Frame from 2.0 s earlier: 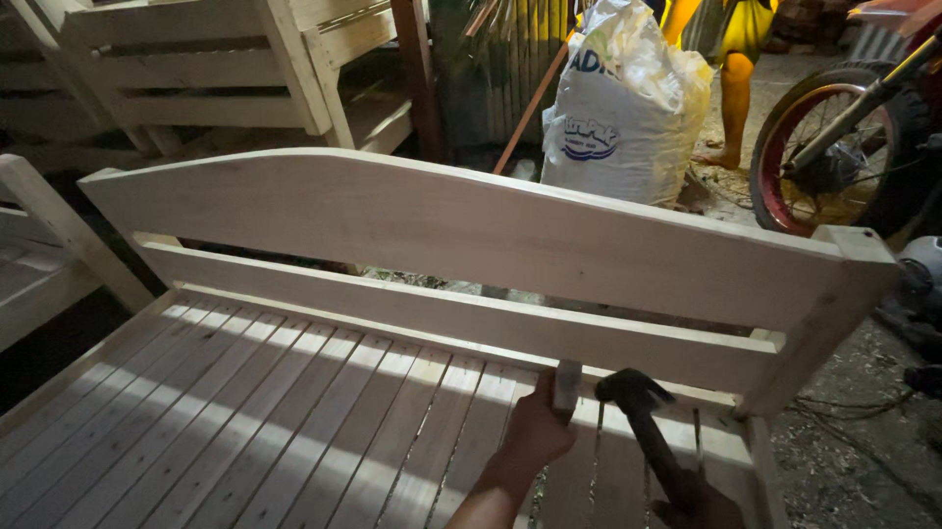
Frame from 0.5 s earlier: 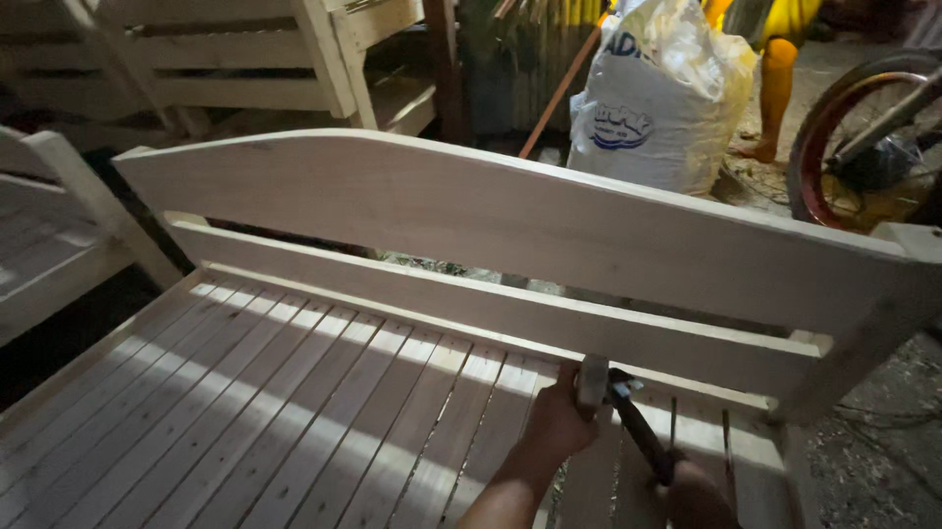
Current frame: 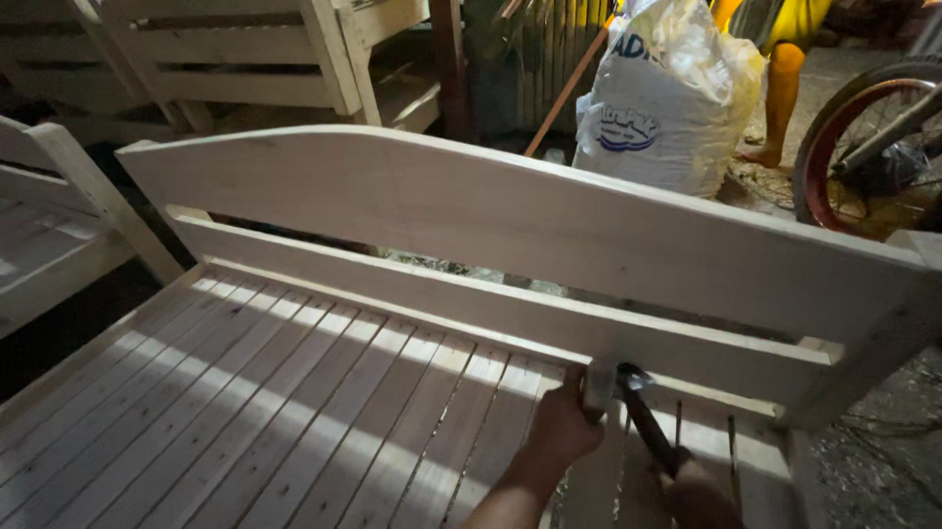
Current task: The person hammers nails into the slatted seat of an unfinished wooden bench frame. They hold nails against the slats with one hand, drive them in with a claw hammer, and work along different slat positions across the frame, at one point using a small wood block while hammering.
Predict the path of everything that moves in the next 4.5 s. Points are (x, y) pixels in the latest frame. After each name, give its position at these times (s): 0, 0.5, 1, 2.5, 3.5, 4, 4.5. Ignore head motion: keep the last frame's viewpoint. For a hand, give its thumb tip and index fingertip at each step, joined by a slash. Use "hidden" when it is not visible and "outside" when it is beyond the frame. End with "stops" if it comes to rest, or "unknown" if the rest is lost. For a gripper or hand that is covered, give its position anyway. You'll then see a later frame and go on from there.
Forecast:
claw hammer: (643, 417) (658, 395) (657, 389) (655, 452) stops
small wooden wedge block: (598, 388) (597, 388) (595, 390) (572, 440) (578, 444) (499, 457) (487, 463)
left hand: (599, 423)/(585, 370) (598, 420)/(587, 369) (596, 419)/(585, 370) (584, 407)/(583, 416) (592, 457)/(597, 446) (494, 437)/(509, 454) (482, 447)/(499, 469)
right hand: (649, 460)/(665, 467) (657, 448)/(668, 454) (667, 441)/(668, 452) (651, 481)/(676, 512) (651, 478)/(665, 490) (663, 485)/(687, 512) (662, 484)/(685, 519)

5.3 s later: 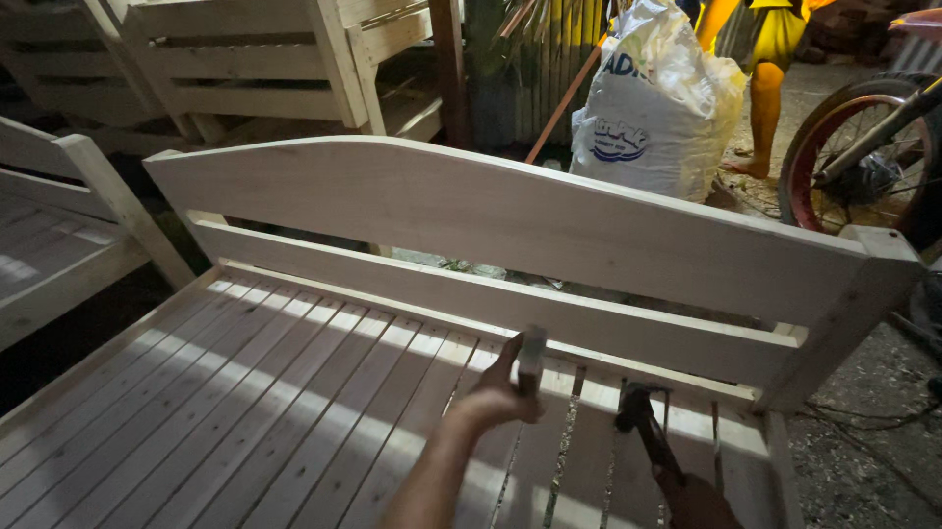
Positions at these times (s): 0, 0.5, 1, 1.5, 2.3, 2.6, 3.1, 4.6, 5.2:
claw hammer: (651, 433) (613, 363) (583, 353) (584, 354) (596, 354) (656, 234) (597, 353) (600, 356) (589, 365)
small wooden wedge block: (530, 364) (507, 330) (530, 343) (533, 347) (533, 347) (535, 340) (535, 347) stops
left hand: (543, 408)/(525, 333) (532, 357)/(519, 315) (539, 369)/(528, 316) (547, 372)/(536, 317) (543, 376)/(535, 331) (544, 374)/(534, 328) (544, 375)/(539, 346) (546, 378)/(538, 341) (548, 377)/(533, 333)
right hand: (655, 454)/(672, 497) (609, 425)/(627, 423) (595, 425)/(604, 406) (606, 422)/(609, 398) (612, 427)/(618, 415) (629, 342)/(652, 339) (623, 426)/(626, 409) (614, 425)/(632, 424) (606, 437)/(618, 431)

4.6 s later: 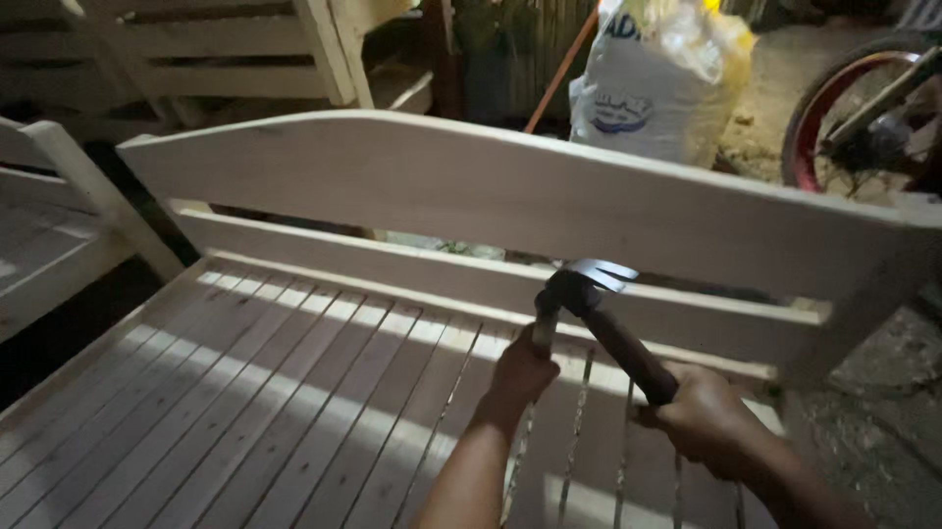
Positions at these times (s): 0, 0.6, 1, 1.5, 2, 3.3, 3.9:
claw hammer: (614, 338) (601, 347) (665, 213) (621, 333) (606, 338) (672, 233) (642, 314)
right hand: (630, 410)/(648, 408) (621, 421)/(633, 414) (635, 322)/(668, 335) (636, 400)/(654, 398) (631, 417)/(641, 405) (647, 328)/(669, 333) (649, 382)/(660, 369)

